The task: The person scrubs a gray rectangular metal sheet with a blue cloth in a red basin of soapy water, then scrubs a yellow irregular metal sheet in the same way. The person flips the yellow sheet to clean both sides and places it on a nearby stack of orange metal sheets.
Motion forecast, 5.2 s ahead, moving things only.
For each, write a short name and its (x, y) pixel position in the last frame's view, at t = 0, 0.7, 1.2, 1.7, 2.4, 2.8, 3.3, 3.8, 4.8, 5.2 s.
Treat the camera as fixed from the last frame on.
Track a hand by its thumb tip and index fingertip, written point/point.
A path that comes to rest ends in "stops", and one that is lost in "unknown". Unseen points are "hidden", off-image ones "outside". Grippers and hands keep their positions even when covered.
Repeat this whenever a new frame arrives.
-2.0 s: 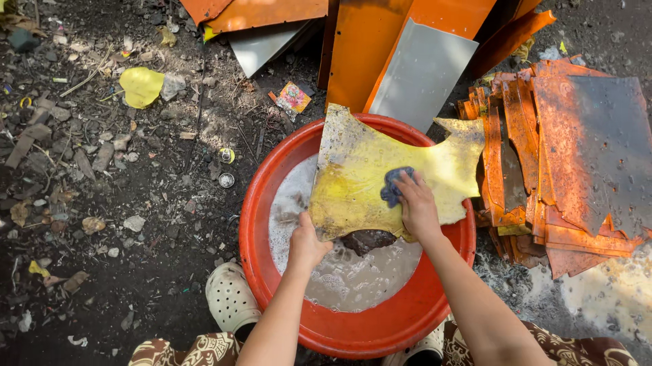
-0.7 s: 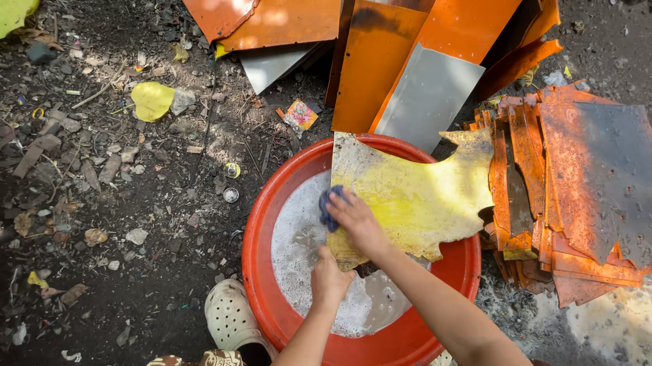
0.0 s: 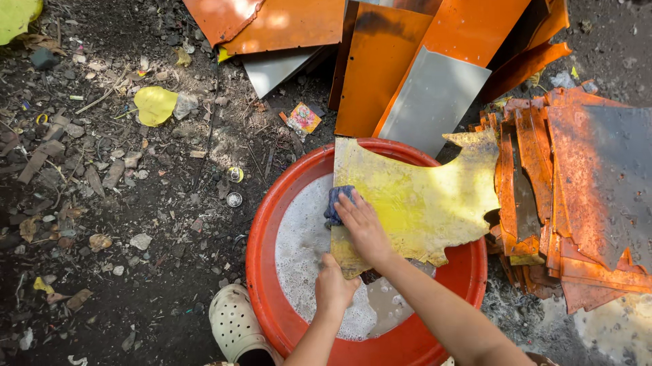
yellow irregular metal sheet: (410, 200) (415, 201) (413, 206) (415, 212) (423, 211) (425, 208) (422, 202) (419, 202) (430, 214) (421, 203)
blue cloth: (340, 204) (403, 181) (392, 227) (390, 282) (359, 324) (359, 232) (358, 241) (357, 241) (352, 245) (383, 213)
left hand: (359, 280)/(333, 262) (360, 282)/(335, 264) (357, 282)/(333, 261) (354, 279)/(331, 260) (331, 270)/(331, 260) (331, 258)/(336, 248) (334, 254)/(338, 249) (336, 256)/(338, 250) (347, 274)/(340, 253) (347, 272)/(340, 254)
right hand: (352, 221)/(338, 201) (407, 193)/(405, 173) (405, 236)/(390, 224) (404, 308)/(387, 289) (364, 329)/(359, 313) (363, 253)/(350, 231) (362, 253)/(361, 236) (355, 242)/(365, 239) (351, 258)/(350, 239) (380, 202)/(384, 198)

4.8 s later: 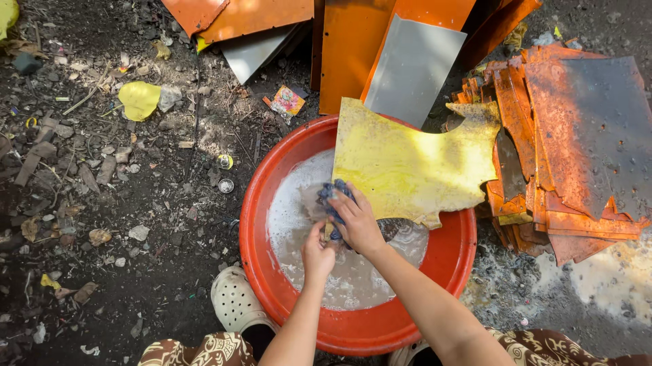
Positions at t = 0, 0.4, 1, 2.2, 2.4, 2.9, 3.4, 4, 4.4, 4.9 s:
yellow irregular metal sheet: (410, 168) (401, 159) (400, 154) (348, 168) (344, 168) (343, 165) (345, 165) (346, 168) (342, 168) (341, 160)
blue cloth: (335, 202) (363, 169) (349, 249) (407, 179) (390, 189) (396, 170) (411, 161) (420, 133) (405, 172) (401, 135)
left hand: (335, 233)/(327, 214) (335, 232)/(327, 216) (324, 232)/(319, 211) (355, 200)/(342, 163) (390, 234)/(366, 175) (393, 216)/(366, 173) (394, 218)/(372, 176) stops
right hand: (336, 214)/(332, 196) (359, 159)/(362, 154) (354, 259)/(352, 252) (400, 205)/(404, 169) (388, 197)/(392, 176) (410, 183)/(404, 162) (407, 169)/(415, 157) (432, 139)/(423, 121) (416, 184)/(409, 162) (409, 155)/(408, 128)

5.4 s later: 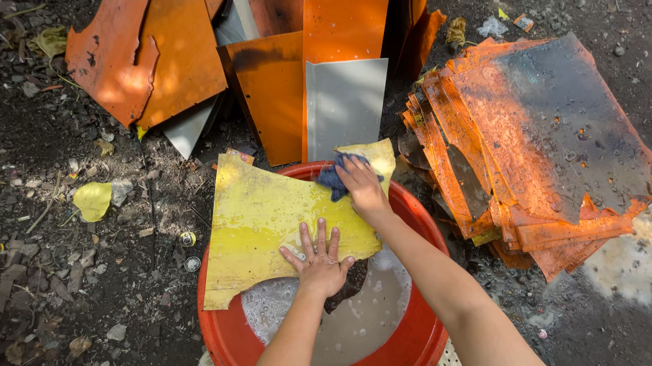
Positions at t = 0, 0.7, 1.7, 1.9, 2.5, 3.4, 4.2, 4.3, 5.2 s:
yellow irregular metal sheet: (295, 221) (297, 219) (332, 241) (312, 221) (326, 212) (318, 226) (317, 218) (316, 211) (318, 217)
blue cloth: (342, 176) (375, 239) (453, 264) (436, 265) (393, 283) (340, 229) (363, 192) (368, 170) (377, 180)
left hand: (351, 253)/(335, 226) (355, 260)/(338, 224) (313, 258)/(321, 248) (308, 211)/(322, 201) (294, 178)/(293, 164) (335, 273)/(322, 234) (335, 267)/(325, 229) (334, 268)/(326, 230) (327, 268)/(334, 232)
right hand: (358, 178)/(340, 162) (394, 255)/(379, 236) (477, 264)/(467, 253) (456, 262)/(447, 253) (389, 304)/(382, 282) (344, 231)/(332, 212) (361, 209)/(362, 188) (357, 190)/(360, 172) (371, 189)/(371, 173)

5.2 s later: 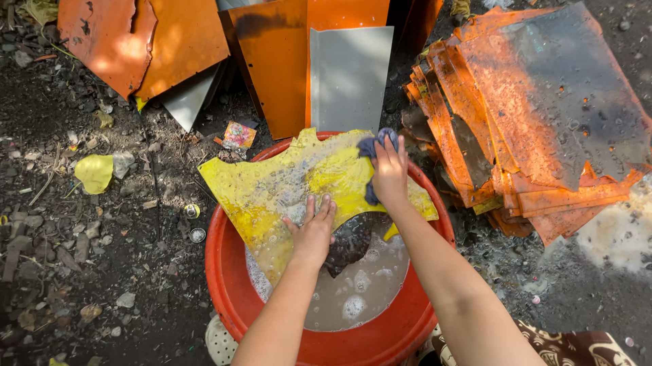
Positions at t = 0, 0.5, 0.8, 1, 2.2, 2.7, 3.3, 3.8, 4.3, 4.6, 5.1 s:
yellow irregular metal sheet: (318, 188) (318, 186) (317, 175) (317, 179) (311, 171) (312, 171) (319, 173) (329, 165) (331, 162) (327, 167) (322, 178)
blue cloth: (377, 153) (329, 145) (339, 133) (350, 132) (285, 187) (296, 194) (323, 260) (380, 267) (352, 299) (317, 261) (306, 235)
left hand: (326, 238)/(334, 203) (323, 237)/(332, 203) (310, 243)/(305, 223) (289, 247)/(254, 232) (301, 244)/(271, 235) (300, 242)/(269, 233) (296, 243)/(271, 230) (317, 254)/(298, 234) (319, 252)/(309, 237) (309, 246)/(298, 230) (309, 240)/(296, 231)
right hand: (371, 161)/(371, 145) (328, 158)/(325, 140) (342, 147)/(338, 131) (344, 137)/(349, 119) (282, 192)/(290, 186) (300, 208)/(298, 196) (325, 263)/(321, 256) (384, 255)/(387, 249) (355, 314)/(340, 292) (325, 279)/(311, 258) (309, 236)/(303, 229)

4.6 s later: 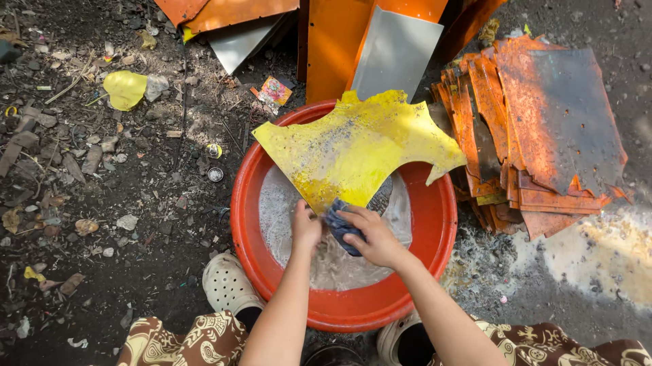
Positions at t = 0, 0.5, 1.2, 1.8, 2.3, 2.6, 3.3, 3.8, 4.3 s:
blue cloth: (343, 226) (334, 202) (343, 180) (326, 154) (333, 163) (347, 131) (337, 141) (354, 131) (322, 173)
left hand: (323, 217)/(314, 201) (327, 210)/(315, 200) (343, 208)/(313, 201) stops
right hand: (348, 244)/(339, 221) (335, 204)/(332, 195) (347, 182)/(342, 174) (322, 163)/(317, 155) (333, 176)/(327, 167) (336, 138)/(340, 132) (342, 152)/(332, 143) (354, 143)/(347, 131) (321, 190)/(310, 185)

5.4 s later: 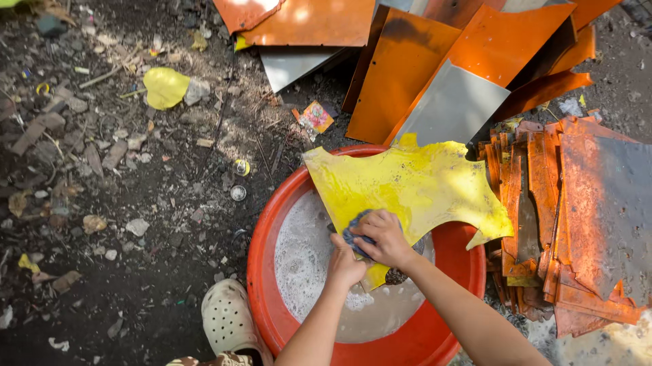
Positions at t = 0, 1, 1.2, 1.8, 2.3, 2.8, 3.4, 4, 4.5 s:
blue cloth: (361, 232) (344, 187) (447, 172) (464, 188) (394, 243) (369, 235) (378, 224) (426, 175) (400, 243)
left hand: (373, 258)/(344, 239) (377, 250)/(355, 223) (372, 252)/(345, 234) (369, 256)/(344, 235) (370, 258)/(344, 232) (371, 255)/(344, 231) (372, 253)/(345, 236) (372, 254)/(345, 234) (358, 251)/(342, 236)
right hand: (352, 238)/(348, 228) (340, 194)/(330, 178) (434, 161)/(435, 148) (451, 179)/(452, 168) (382, 256)/(373, 245) (361, 246)/(351, 235) (368, 233)/(363, 222) (422, 158)/(427, 148) (400, 225)/(405, 215)

